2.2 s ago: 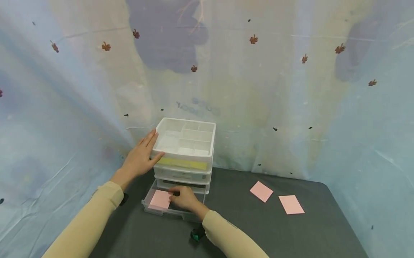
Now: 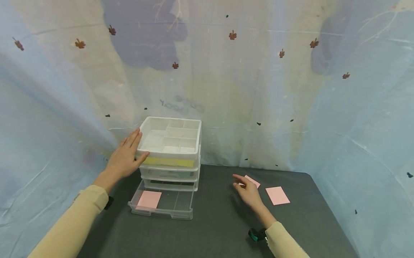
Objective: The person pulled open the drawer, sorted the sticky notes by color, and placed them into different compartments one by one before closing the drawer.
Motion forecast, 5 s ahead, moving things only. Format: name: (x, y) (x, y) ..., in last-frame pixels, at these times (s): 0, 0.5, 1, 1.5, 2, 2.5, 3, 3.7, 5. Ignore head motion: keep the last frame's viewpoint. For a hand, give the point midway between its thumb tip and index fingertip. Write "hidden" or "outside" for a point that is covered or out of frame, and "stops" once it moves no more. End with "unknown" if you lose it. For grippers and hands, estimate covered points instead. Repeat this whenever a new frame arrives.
pink sticky note pad: (252, 182) (252, 182) (247, 185) (248, 184) (247, 185) (247, 185) (243, 186) (229, 181) (193, 185)
right hand: (231, 180) (245, 179) (249, 182) (249, 184) (249, 183) (248, 179) (244, 179) (231, 175) (194, 178)

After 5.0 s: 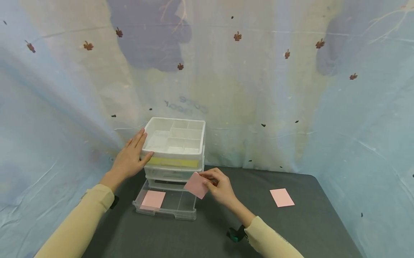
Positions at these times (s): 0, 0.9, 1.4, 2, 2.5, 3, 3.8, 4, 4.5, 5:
pink sticky note pad: (197, 186) (173, 194) (166, 198) (164, 199) (165, 200) (166, 201) stops
right hand: (198, 179) (173, 187) (164, 191) (162, 191) (162, 194) (167, 193) (167, 196) (167, 195) (165, 193) (172, 187)

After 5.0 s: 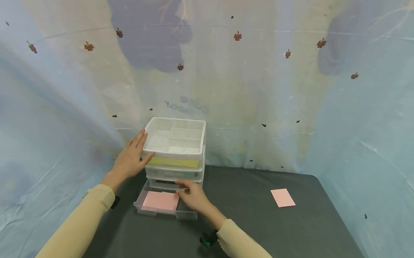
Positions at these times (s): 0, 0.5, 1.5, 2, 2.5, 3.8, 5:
pink sticky note pad: (283, 198) (283, 198) (283, 198) (283, 198) (281, 198) (283, 203) (284, 206)
right hand: (172, 187) (193, 181) (248, 180) (272, 187) (282, 190) (280, 197) (284, 199)

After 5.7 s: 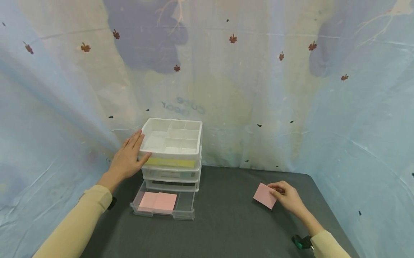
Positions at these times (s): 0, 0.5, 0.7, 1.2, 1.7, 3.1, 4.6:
pink sticky note pad: (265, 196) (252, 191) (244, 190) (230, 189) (218, 187) (182, 190) (181, 204)
right hand: (267, 189) (254, 185) (246, 185) (231, 183) (219, 181) (182, 183) (179, 196)

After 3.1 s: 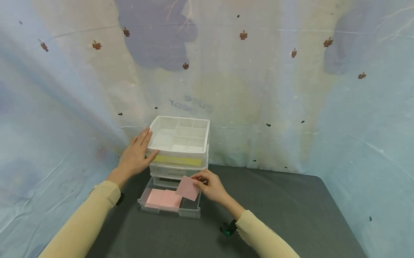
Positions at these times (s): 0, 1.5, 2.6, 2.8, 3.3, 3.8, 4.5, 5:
pink sticky note pad: (188, 188) (187, 202) stops
right hand: (189, 181) (185, 194) (185, 195) (184, 195) (182, 190) (169, 199) (161, 216) (163, 213)

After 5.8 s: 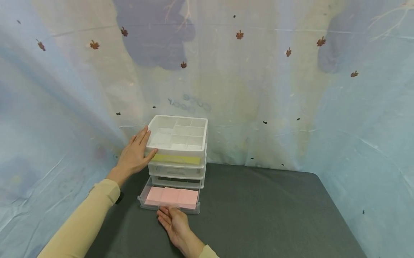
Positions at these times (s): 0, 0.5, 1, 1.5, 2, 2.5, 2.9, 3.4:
clear plastic drawer: (171, 197) (172, 194) (173, 191) (174, 187) (176, 185) (176, 183) stops
right hand: (163, 208) (164, 203) (165, 198) (167, 194) (169, 189) (171, 185) (171, 182) (172, 181)

